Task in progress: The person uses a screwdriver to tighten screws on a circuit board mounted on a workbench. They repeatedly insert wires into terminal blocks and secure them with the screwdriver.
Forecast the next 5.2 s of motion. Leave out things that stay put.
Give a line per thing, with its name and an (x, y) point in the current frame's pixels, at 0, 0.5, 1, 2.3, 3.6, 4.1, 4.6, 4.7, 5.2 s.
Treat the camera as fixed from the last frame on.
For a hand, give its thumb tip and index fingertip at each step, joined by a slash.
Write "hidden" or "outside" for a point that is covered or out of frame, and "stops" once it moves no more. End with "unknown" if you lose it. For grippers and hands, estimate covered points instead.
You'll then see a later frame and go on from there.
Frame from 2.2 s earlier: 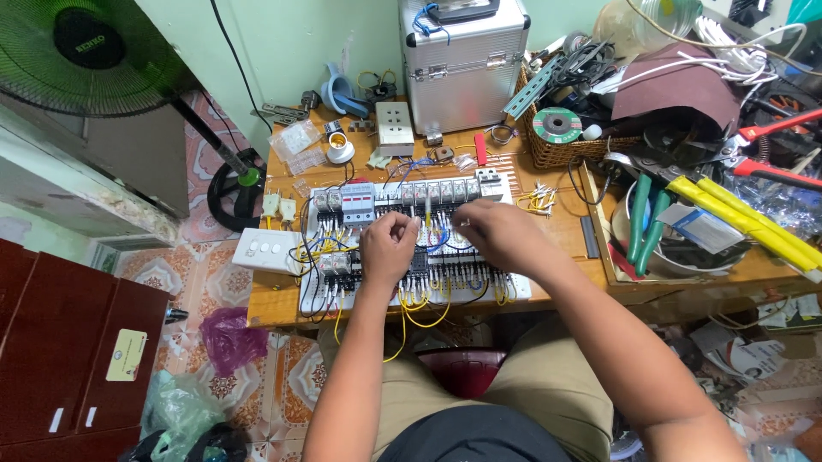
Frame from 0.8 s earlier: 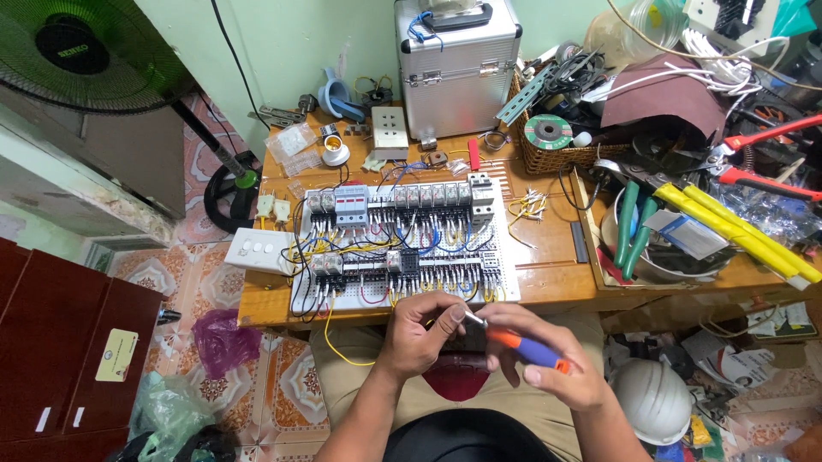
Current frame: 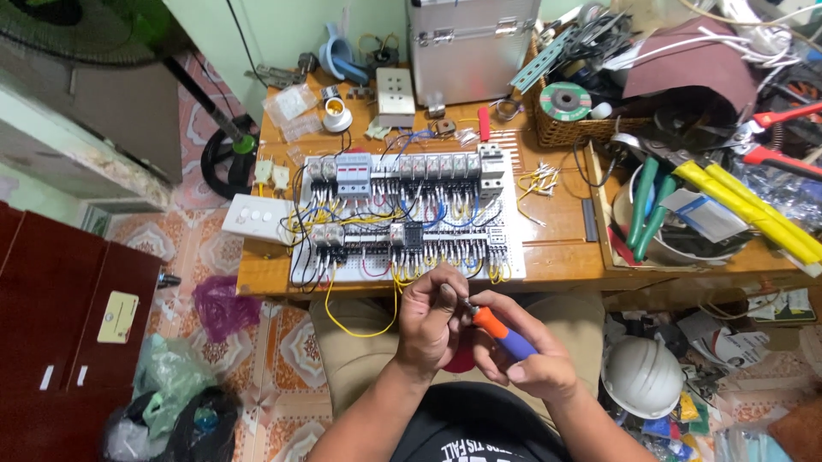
orange and blue screwdriver: (501, 332) (493, 229) (420, 158) (382, 145) (490, 172) (542, 197) (473, 165) (470, 165) (457, 153)
short blue jumper wire: (441, 212) (441, 212) hidden hidden (421, 215) (424, 195) hidden hidden hidden
left hand: (450, 287)/(462, 296) (393, 205)/(394, 201) (400, 200)/(400, 209) (396, 194)/(394, 209) (403, 176)/(398, 179) (404, 153)/(408, 159) (423, 172)/(419, 169) (425, 173)/(422, 171) (422, 175)/(424, 177)
right hand: (513, 374)/(474, 301) (483, 241)/(480, 217) (406, 167)/(414, 157) (380, 157)/(382, 145) (489, 165)/(489, 154) (551, 185)/(555, 180) (465, 161)/(468, 150) (462, 162)/(464, 149) (446, 161)/(450, 146)

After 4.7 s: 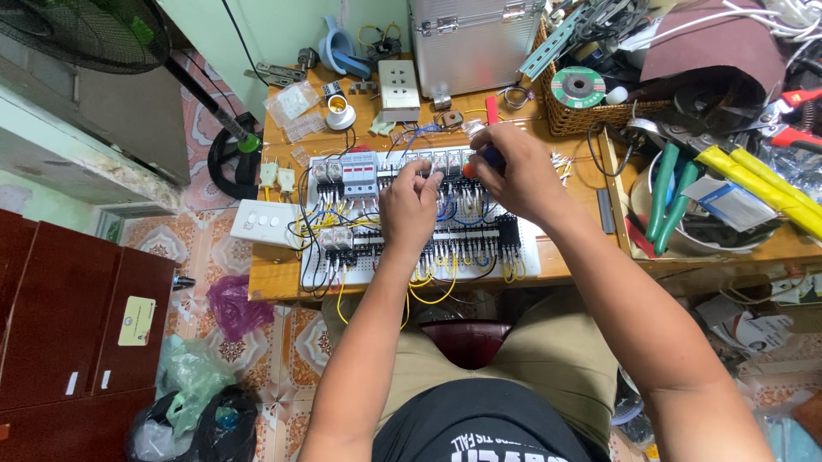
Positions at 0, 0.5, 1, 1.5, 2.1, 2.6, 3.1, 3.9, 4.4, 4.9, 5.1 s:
orange and blue screwdriver: (482, 163) (468, 150) (457, 144) (447, 151) (435, 151) (441, 156) (514, 156) (611, 209) (614, 207) (604, 209) (602, 208)
short blue jumper wire: hidden hidden hidden hidden hidden hidden hidden (563, 139) (549, 196) stops
short blue jumper wire: (490, 217) (490, 217) (490, 217) (490, 217) (490, 217) (490, 217) (490, 217) hidden hidden (485, 199) (479, 192)
left hand: (435, 173)/(431, 170) (431, 175)/(434, 177) (436, 178)/(435, 181) (435, 179)/(434, 183) (432, 179)/(432, 186) (434, 180)/(432, 184) (429, 176)/(429, 182) (569, 146)/(561, 143) (565, 142)/(563, 120) (494, 206)/(488, 189) (479, 202)/(482, 187)
right hand: (473, 160)/(475, 146) (456, 160)/(460, 144) (447, 152)/(450, 137) (446, 164)/(439, 145) (433, 157)/(437, 145) (441, 171)/(434, 154) (498, 168)/(520, 151) (597, 211)/(602, 206) (599, 208)/(607, 204) (590, 211)/(597, 208) (588, 211)/(595, 207)

